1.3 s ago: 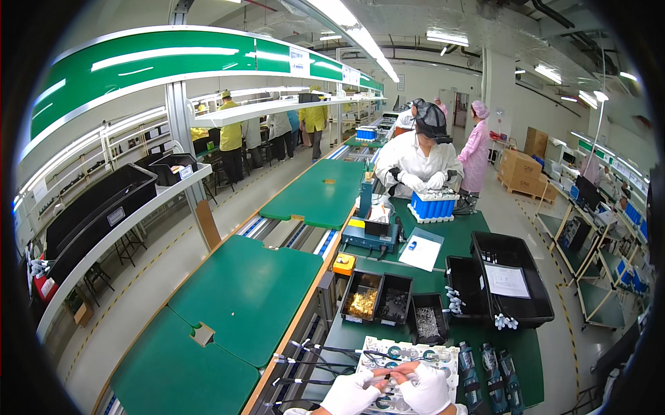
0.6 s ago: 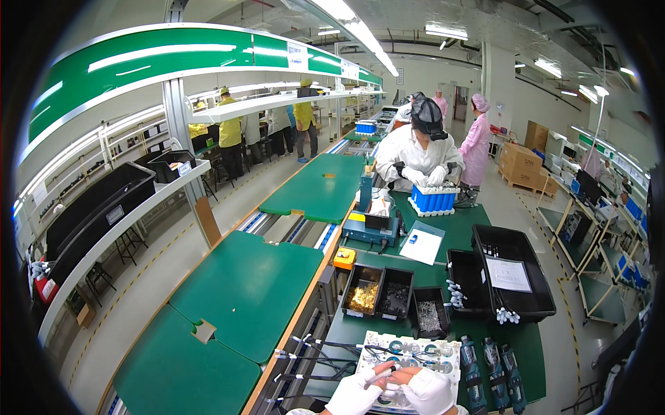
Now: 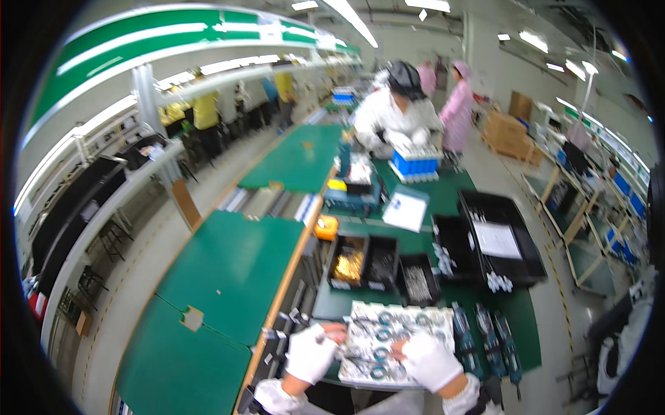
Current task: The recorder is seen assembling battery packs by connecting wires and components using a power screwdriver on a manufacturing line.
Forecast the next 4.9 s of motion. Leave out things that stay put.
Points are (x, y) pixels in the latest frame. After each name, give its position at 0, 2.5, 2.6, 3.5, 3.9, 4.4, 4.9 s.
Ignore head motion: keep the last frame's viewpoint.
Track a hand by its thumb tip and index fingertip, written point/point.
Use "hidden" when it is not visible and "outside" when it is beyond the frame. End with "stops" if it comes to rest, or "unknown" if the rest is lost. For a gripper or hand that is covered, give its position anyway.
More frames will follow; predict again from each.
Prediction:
teal power screwdriver with green bit: (489, 339) (489, 339) (489, 339) (486, 338) (500, 343) (489, 312) (422, 257)
left hand: (344, 337)/(342, 332) (345, 327)/(345, 319) (344, 327)/(344, 319) (339, 329)/(342, 319) (342, 330)/(343, 319) (345, 324)/(346, 318) (350, 324)/(349, 321)
right hand: (398, 357)/(399, 351) (400, 349)/(399, 333) (415, 347)/(414, 333) (487, 368)/(503, 355) (497, 371)/(499, 360) (531, 338)/(476, 318) (395, 293)/(365, 289)

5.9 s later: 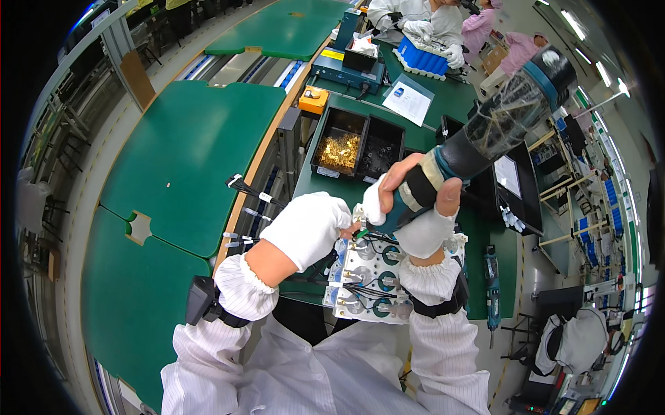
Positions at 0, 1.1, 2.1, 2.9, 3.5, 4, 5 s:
teal power screwdriver with green bit: (473, 147) (506, 176) (489, 177) (446, 128) (534, 236) (471, 265) hidden
left hand: (350, 230)/(345, 230) (371, 273)/(360, 233) (378, 258)/(364, 233) (375, 265)/(362, 235) (368, 168)/(366, 162) (368, 174)/(371, 167) (286, 275)/(268, 273)
right hand: (464, 182)/(390, 185) (436, 239)/(392, 187) (452, 225)/(389, 190) (408, 188)/(367, 175) (508, 272)/(526, 247) (471, 284)/(478, 285) (415, 200)/(409, 197)

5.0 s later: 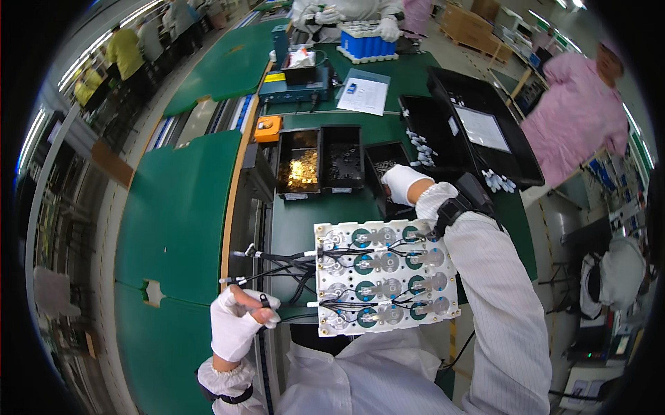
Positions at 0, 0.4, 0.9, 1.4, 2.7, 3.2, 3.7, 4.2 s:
small black bin of silver screws: (386, 171) (386, 171) (386, 171) (386, 171) (386, 171) (386, 171) (391, 189) (396, 177)
small black cable clip: (264, 301) (280, 324) (296, 332) (341, 316) hidden hidden hidden hidden
left hand: (270, 308)/(255, 310) (282, 329)/(272, 323) (296, 334)/(295, 328) (341, 324)/(331, 317) (328, 323)/(329, 310) (306, 330)/(306, 321) (281, 326)/(279, 320) (290, 327)/(290, 322)
right hand: (397, 193)/(391, 191) (392, 186)/(390, 183) (394, 154)/(387, 152) (351, 318)/(346, 313) (419, 249)/(418, 237) (397, 192)/(402, 188) (380, 162)/(375, 157) (378, 168)/(376, 164)

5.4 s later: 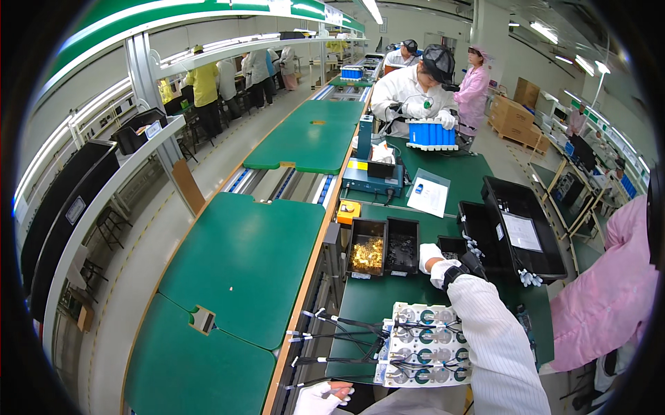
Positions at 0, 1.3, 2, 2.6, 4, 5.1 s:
small black bin of silver screws: (453, 252) (453, 254) (453, 268) stops
small black bin of black clips: (401, 247) (401, 247) (394, 242) (422, 254) stops
small black bin of gold terminals: (367, 249) (367, 249) (358, 252) (389, 258) stops
small black cable clip: hidden hidden hidden hidden outside (409, 394)
left hand: (342, 391)/(347, 383) (355, 394)/(360, 388) (352, 392)/(357, 383) (367, 400)/(372, 392) outside/(399, 414) outside/(407, 388)
right hand: (418, 256)/(420, 255) (422, 273)/(423, 264) (370, 256)/(387, 253) (423, 243)/(435, 242) (437, 360)/(439, 356) (412, 400)/(420, 392)

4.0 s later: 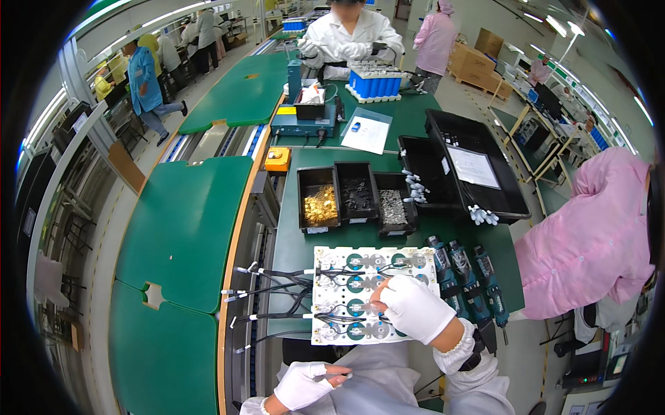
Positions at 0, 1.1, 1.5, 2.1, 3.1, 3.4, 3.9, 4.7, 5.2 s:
teal power screwdriver with green bit: (469, 280) (469, 280) (469, 280) (469, 280) (469, 280) (469, 280) (467, 274) (517, 306) (422, 297)
small black cable clip: (346, 376) (346, 350) (350, 351) (309, 330) (320, 319) (317, 317) (320, 315) (324, 318) (326, 318)
left hand: (345, 379)/(347, 371) (347, 376)/(341, 344) (349, 376)/(345, 345) (306, 331)/(307, 322) (311, 320)/(313, 315) (312, 321)/(308, 316) (314, 321)/(311, 315) (317, 324)/(315, 318) (315, 321)/(321, 314)
right hand: (376, 309)/(378, 305) (351, 356)/(358, 347) (352, 356)/(361, 348) (333, 327)/(332, 317) (327, 328)/(330, 316) (326, 327)/(331, 318) (474, 301)/(484, 291) (510, 317)/(508, 297) (424, 342)/(436, 236)

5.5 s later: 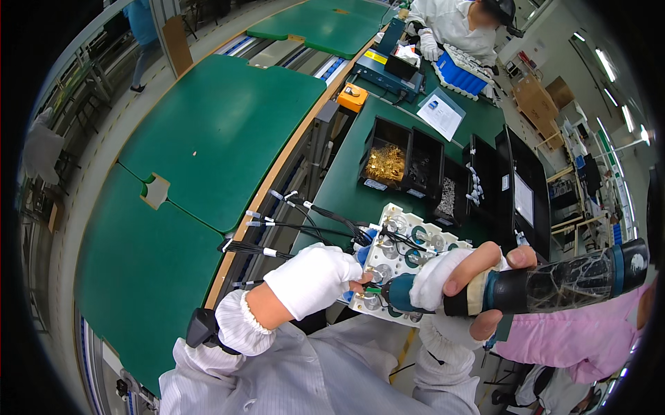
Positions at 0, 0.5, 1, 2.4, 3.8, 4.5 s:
battery pack with white holders, blue cells and black wires: (410, 259) (410, 259) (410, 259) (410, 259) (401, 262) (407, 283)
teal power screwdriver with green bit: (519, 288) (512, 286) (523, 308) (530, 251) (578, 355) (578, 355)
left hand: (362, 287)/(359, 281) (346, 282)/(358, 283) (360, 320)/(363, 292) (363, 324)/(366, 301) (326, 282)/(331, 268) (339, 336)/(339, 319)
right hand: (492, 323)/(511, 240) (435, 344)/(473, 262) (431, 362)/(431, 303) (420, 322)/(428, 252) (459, 326)/(466, 312) (438, 320)/(443, 308)

